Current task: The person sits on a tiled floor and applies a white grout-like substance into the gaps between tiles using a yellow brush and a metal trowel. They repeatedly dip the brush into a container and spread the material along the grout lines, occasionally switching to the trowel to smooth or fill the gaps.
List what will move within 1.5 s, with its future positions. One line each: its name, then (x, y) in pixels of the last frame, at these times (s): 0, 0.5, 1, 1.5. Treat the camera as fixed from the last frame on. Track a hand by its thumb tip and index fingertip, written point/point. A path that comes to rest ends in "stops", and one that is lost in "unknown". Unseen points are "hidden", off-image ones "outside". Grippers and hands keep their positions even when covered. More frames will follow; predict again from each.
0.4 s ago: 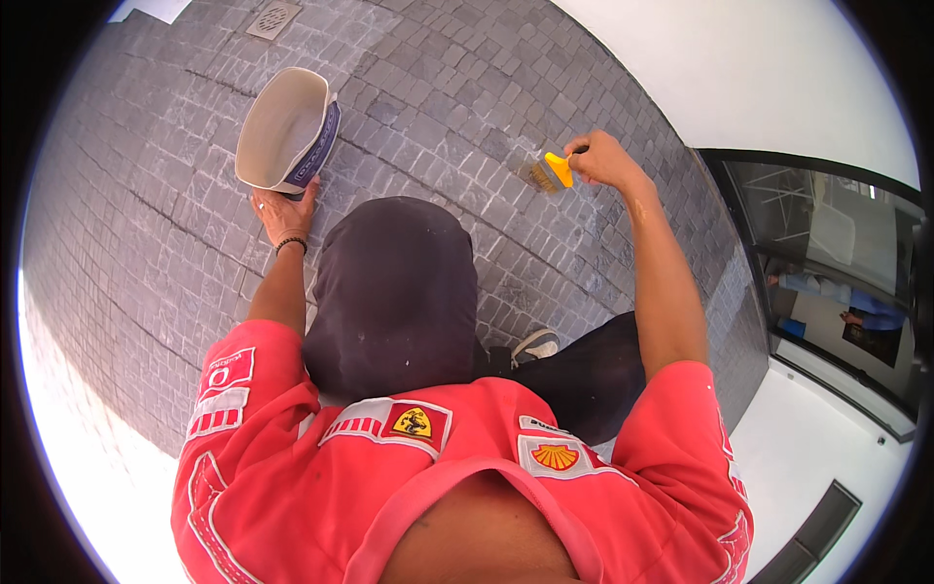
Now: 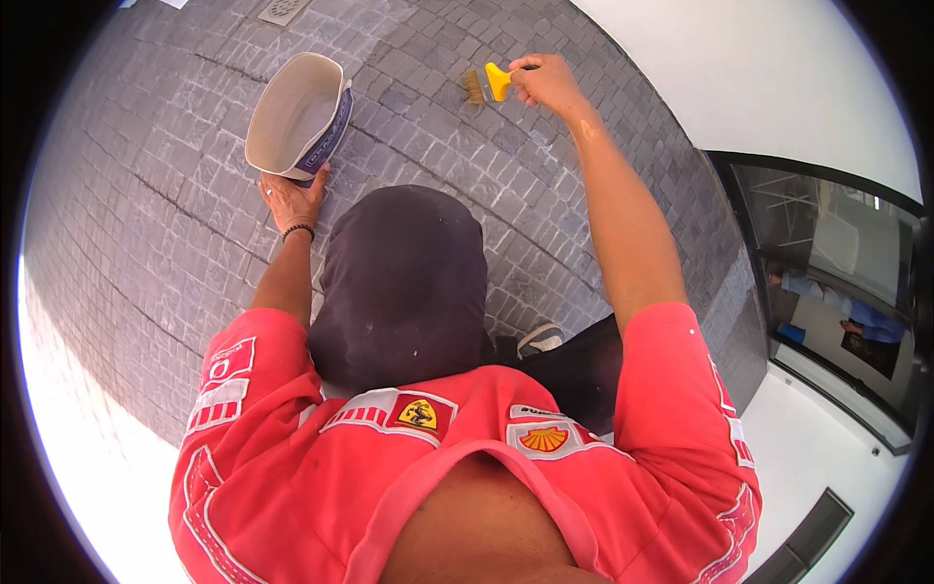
yellow brush with black handle: (495, 82) (507, 89) (578, 145) (556, 160)
right hand: (519, 82)/(514, 79) (517, 103)/(512, 92) (594, 140)/(590, 134) (581, 166)/(573, 155)

